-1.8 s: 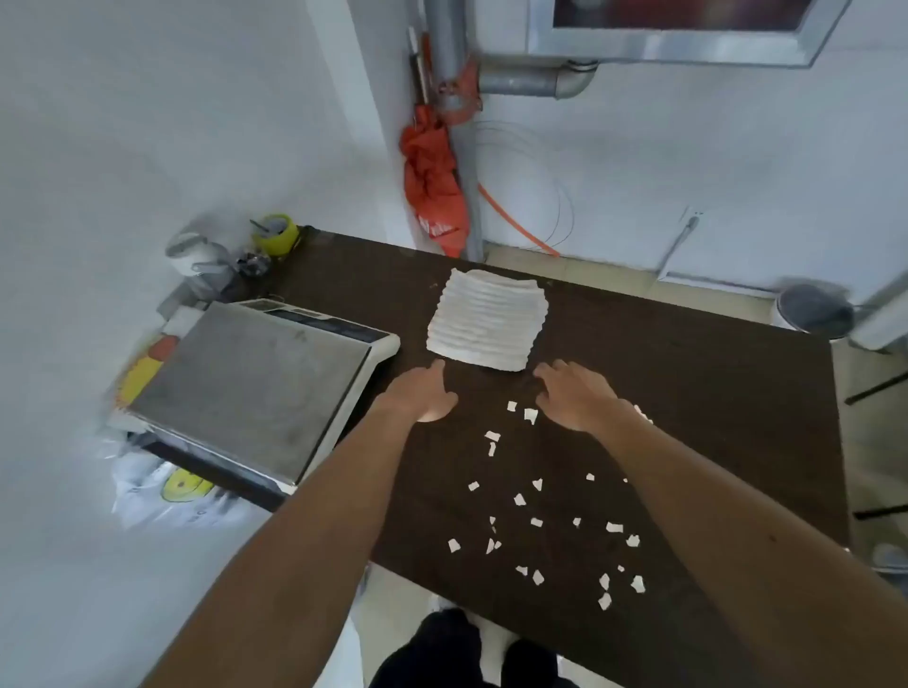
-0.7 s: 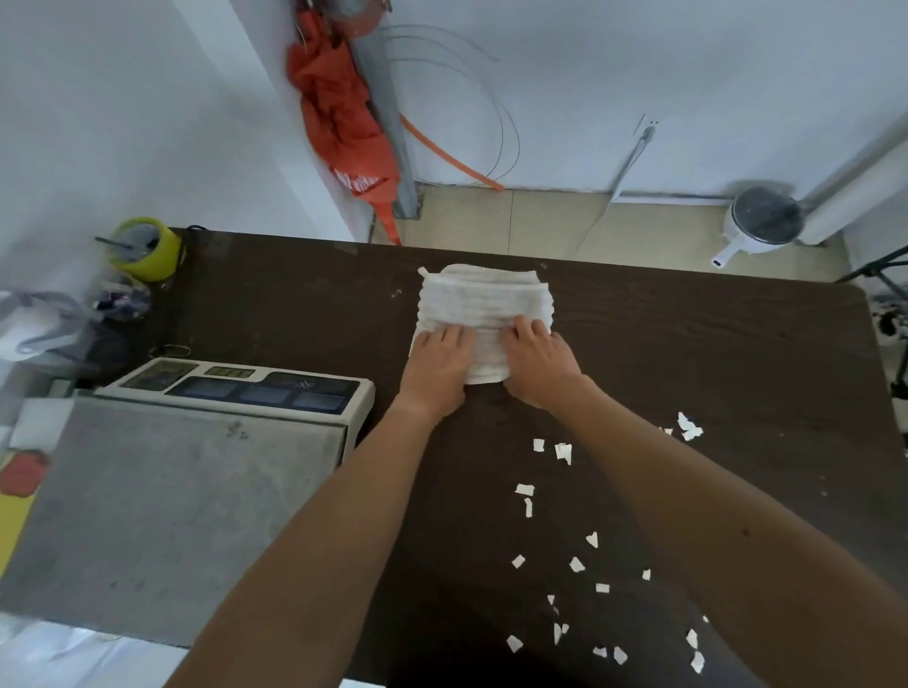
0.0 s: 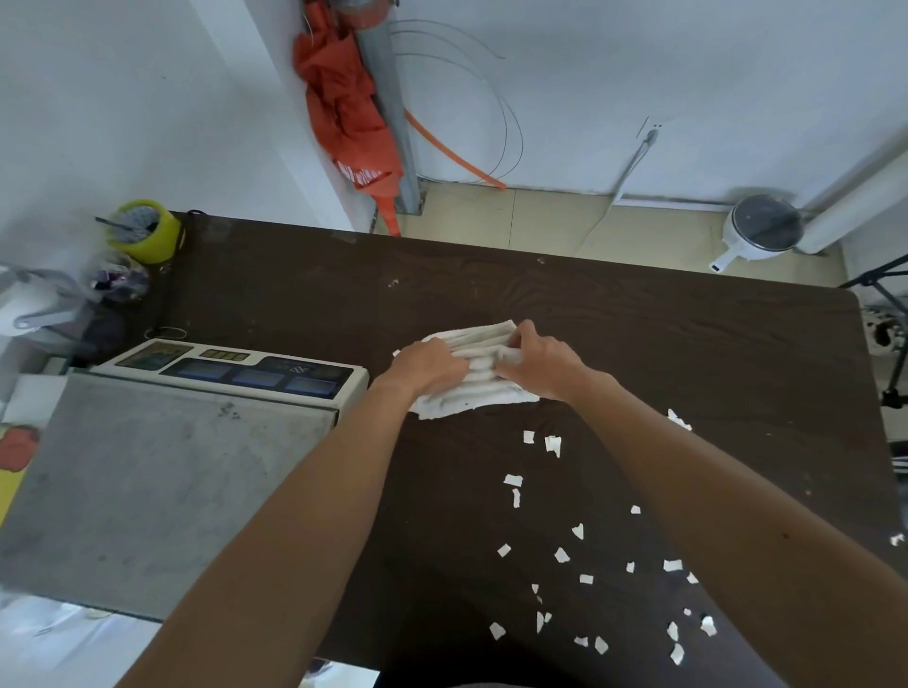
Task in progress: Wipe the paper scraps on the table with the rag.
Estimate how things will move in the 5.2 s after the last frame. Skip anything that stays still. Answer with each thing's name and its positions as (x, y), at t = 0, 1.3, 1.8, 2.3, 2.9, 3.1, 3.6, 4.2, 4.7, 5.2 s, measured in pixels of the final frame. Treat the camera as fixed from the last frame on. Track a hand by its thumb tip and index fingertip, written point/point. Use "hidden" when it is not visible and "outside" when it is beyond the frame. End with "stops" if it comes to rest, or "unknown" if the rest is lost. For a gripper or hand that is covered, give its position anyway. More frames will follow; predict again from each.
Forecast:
white ribbed rag: (477, 369) (471, 414) (474, 433) (478, 451) (564, 485) (586, 496) (568, 496) (406, 476) (392, 536) (449, 632)
white paper scraps: (582, 556) (582, 556) (582, 556) (581, 557) (611, 563) (624, 564) (612, 575) (593, 590) (593, 590) (591, 614)
left hand: (453, 366)/(449, 372) (457, 422)/(438, 400) (464, 445)/(445, 418) (478, 466)/(443, 440) (562, 503)/(521, 476) (579, 514)/(541, 480) (550, 515)/(529, 478) (380, 493)/(377, 447) (380, 560)/(359, 522) (471, 630)/(420, 618)
right hand: (499, 359)/(516, 346) (495, 389)/(495, 357) (503, 419)/(467, 356) (506, 430)/(466, 408) (587, 468)/(543, 442) (607, 482)/(565, 453) (594, 483)/(554, 446) (433, 476)/(413, 431) (418, 520)/(383, 490) (450, 589)/(416, 590)

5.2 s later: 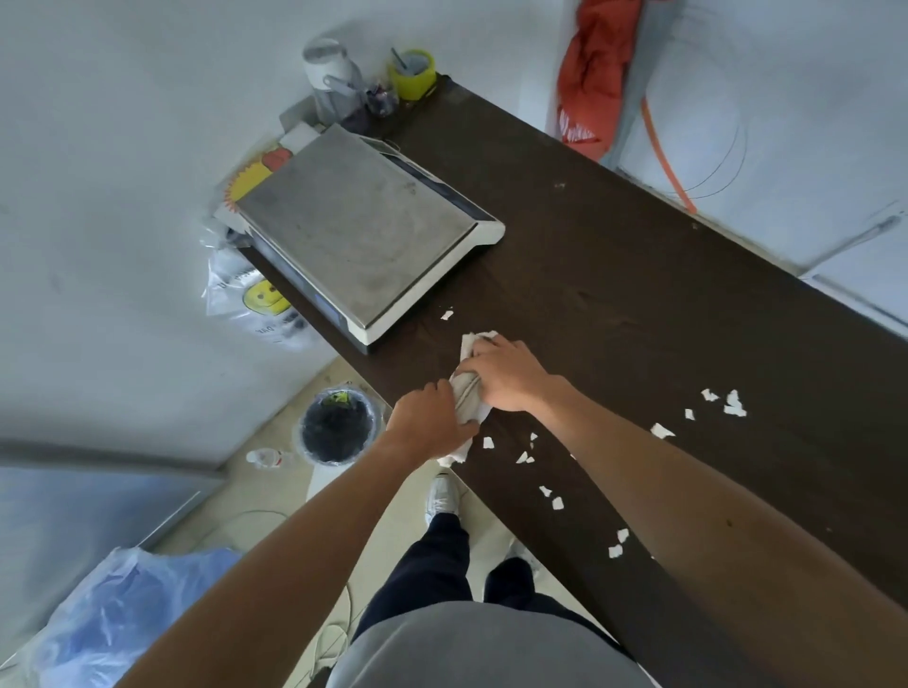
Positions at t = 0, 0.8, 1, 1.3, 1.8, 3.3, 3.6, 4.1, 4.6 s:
white ribbed rag: (467, 396) (597, 458) (606, 462) (580, 441) (436, 360) (524, 293) (520, 291) (631, 325) (728, 365)
white paper scraps: (567, 475) (661, 522) (666, 526) (654, 417) (654, 417) (654, 417) (654, 417) (654, 417) (673, 480)
left hand: (477, 419)/(446, 396) (618, 481)/(571, 460) (630, 483)/(580, 462) (593, 452)/(558, 442) (444, 378)/(420, 374) (534, 338)/(512, 320) (525, 329)/(511, 306) (622, 353)/(602, 331) (707, 379)/(684, 357)
right hand: (481, 381)/(456, 373) (617, 441)/(580, 433) (629, 449)/(591, 437) (597, 422)/(570, 416) (452, 352)/(427, 336) (505, 282)/(516, 265) (497, 288)/(504, 277) (612, 311)/(618, 304) (726, 353)/(723, 335)

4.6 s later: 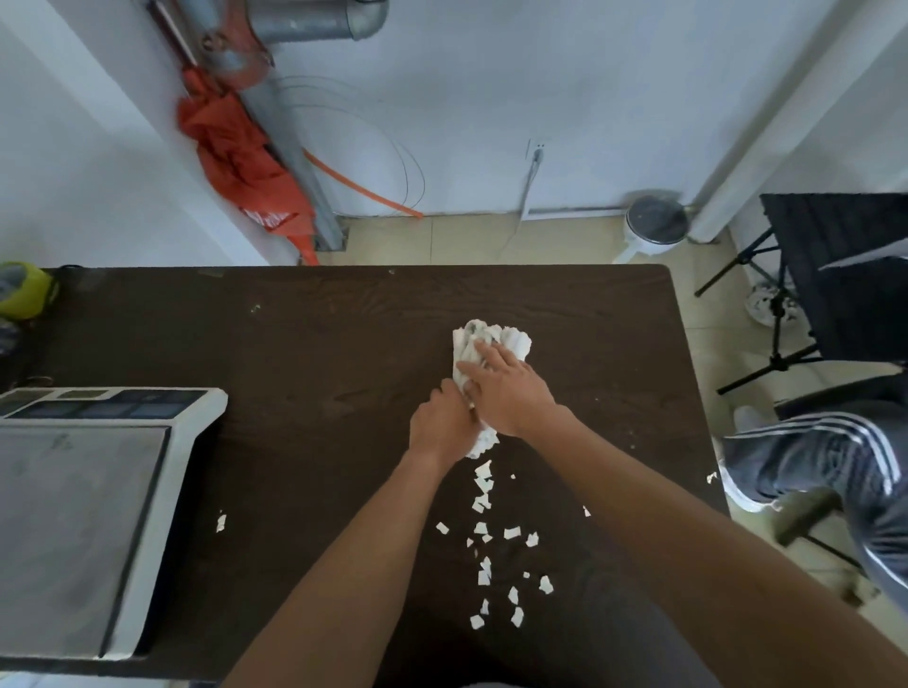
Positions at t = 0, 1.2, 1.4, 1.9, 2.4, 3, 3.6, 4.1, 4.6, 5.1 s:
white ribbed rag: (482, 383) (329, 335) (367, 316) (463, 311) (556, 342) (511, 412) (484, 467) (467, 413) (446, 370) (464, 315)
white paper scraps: (497, 542) (490, 521) (490, 521) (490, 521) (498, 523) (492, 539) (499, 547) (491, 544) stops
left hand: (477, 406)/(451, 397) (328, 357)/(311, 348) (363, 333)/(343, 327) (455, 330)/(435, 311) (529, 354)/(532, 324) (482, 411)/(508, 372) (451, 467)/(478, 426) (457, 429)/(447, 394) (439, 409)/(415, 385) (466, 345)/(430, 324)
right hand: (470, 380)/(463, 361) (319, 334)/(308, 318) (355, 307)/(347, 295) (455, 304)/(446, 287) (556, 344)/(557, 316) (519, 417)/(534, 395) (490, 476)/(502, 450) (480, 422)/(467, 372) (445, 382)/(425, 344) (463, 324)/(444, 291)

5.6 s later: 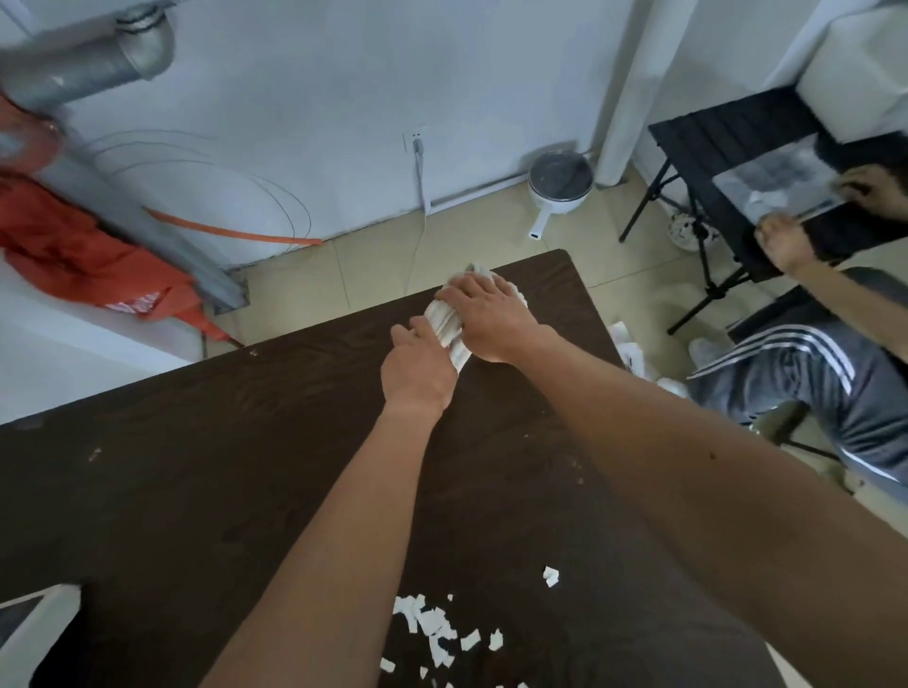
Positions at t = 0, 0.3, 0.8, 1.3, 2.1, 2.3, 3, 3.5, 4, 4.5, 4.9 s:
white ribbed rag: (455, 326) (518, 323) (574, 403) (577, 526) (575, 644) (568, 642) (541, 485) (651, 465) (697, 587) outside outside
white paper scraps: (443, 636) (443, 636) (443, 636) (443, 636) (471, 680) (470, 686) outside outside outside outside outside
left hand: (439, 360)/(409, 325) (505, 351)/(477, 310) (559, 424)/(533, 379) (555, 546)/(539, 488) (541, 655)/(546, 595) (537, 647)/(546, 585) (529, 500)/(496, 470) (630, 473)/(612, 425) (655, 583)/(678, 532) (647, 669)/(681, 628) (602, 653)/(631, 611)
right hand: (465, 322)/(438, 286) (531, 322)/(512, 281) (592, 412)/(576, 362) (589, 537)/(591, 480) (576, 666)/(601, 615) (574, 655)/(597, 604) (550, 475)/(533, 441) (662, 470)/(650, 428) (697, 602)/(724, 549) outside outside

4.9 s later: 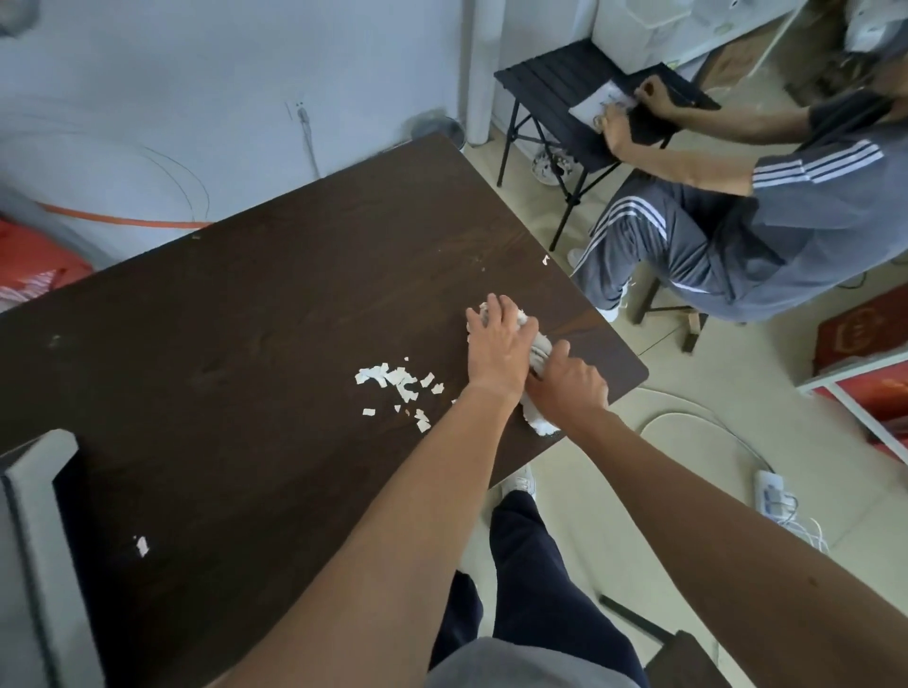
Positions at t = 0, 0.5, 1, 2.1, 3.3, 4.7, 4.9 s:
white ribbed rag: (533, 362) (443, 370) (467, 333) (543, 391) (327, 340) (343, 380) (301, 405)
white paper scraps: (403, 392) (397, 418) (410, 405) (395, 390) (414, 404) (451, 429) (451, 429)
left hand: (512, 344)/(525, 315) (421, 354)/(429, 319) (428, 341)/(438, 305) (533, 360)/(552, 357) (296, 360)/(295, 325) (319, 402)/(308, 366) (282, 440)/(258, 404)
right hand: (522, 368)/(558, 366) (430, 378)/(466, 368) (480, 332)/(478, 304) (536, 404)/(566, 416) (368, 343)/(336, 313) (372, 371)/(344, 348) (324, 385)/(289, 371)

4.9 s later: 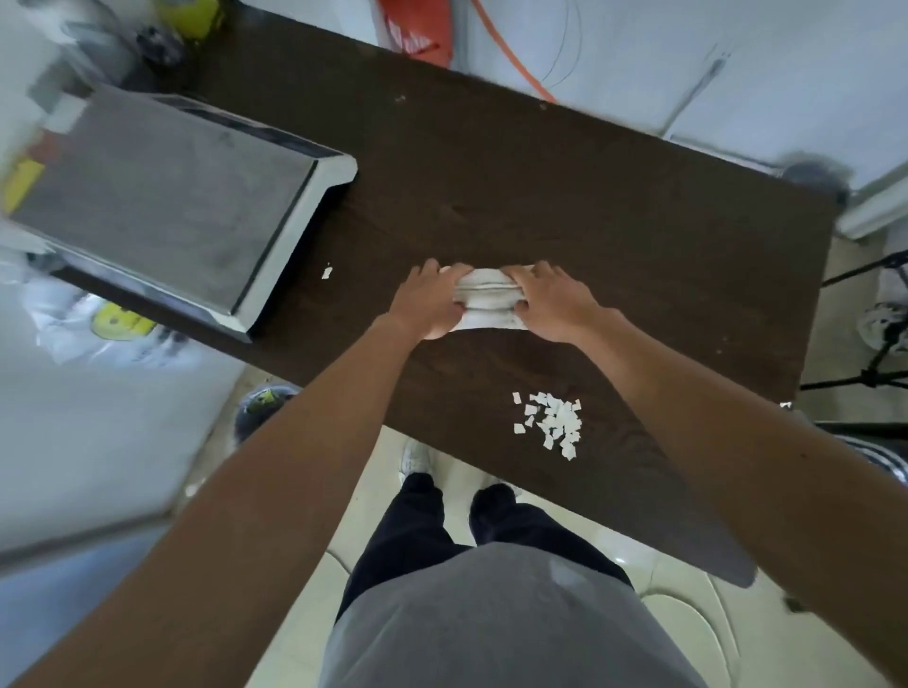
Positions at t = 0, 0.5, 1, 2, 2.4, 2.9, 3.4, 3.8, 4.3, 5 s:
white ribbed rag: (488, 298) (378, 346) (476, 386) (504, 339) (522, 328) (531, 340) (519, 329) (511, 333) (515, 328) (479, 313)
left hand: (455, 306)/(466, 268) (363, 368)/(348, 336) (474, 413)/(447, 376) (507, 346)/(489, 333) (525, 342)/(516, 332) (534, 354)/(525, 346) (519, 341)/(515, 335) (510, 344)/(510, 338) (514, 340)/(512, 333) (471, 318)/(451, 302)
right hand: (516, 303)/(506, 269) (399, 331)/(378, 311) (500, 367)/(467, 355) (565, 341)/(557, 347) (554, 358)/(552, 363) (561, 367)/(555, 373) (575, 332)/(564, 342) (574, 331)/(561, 341) (557, 351)/(551, 359) (570, 367)/(549, 368)

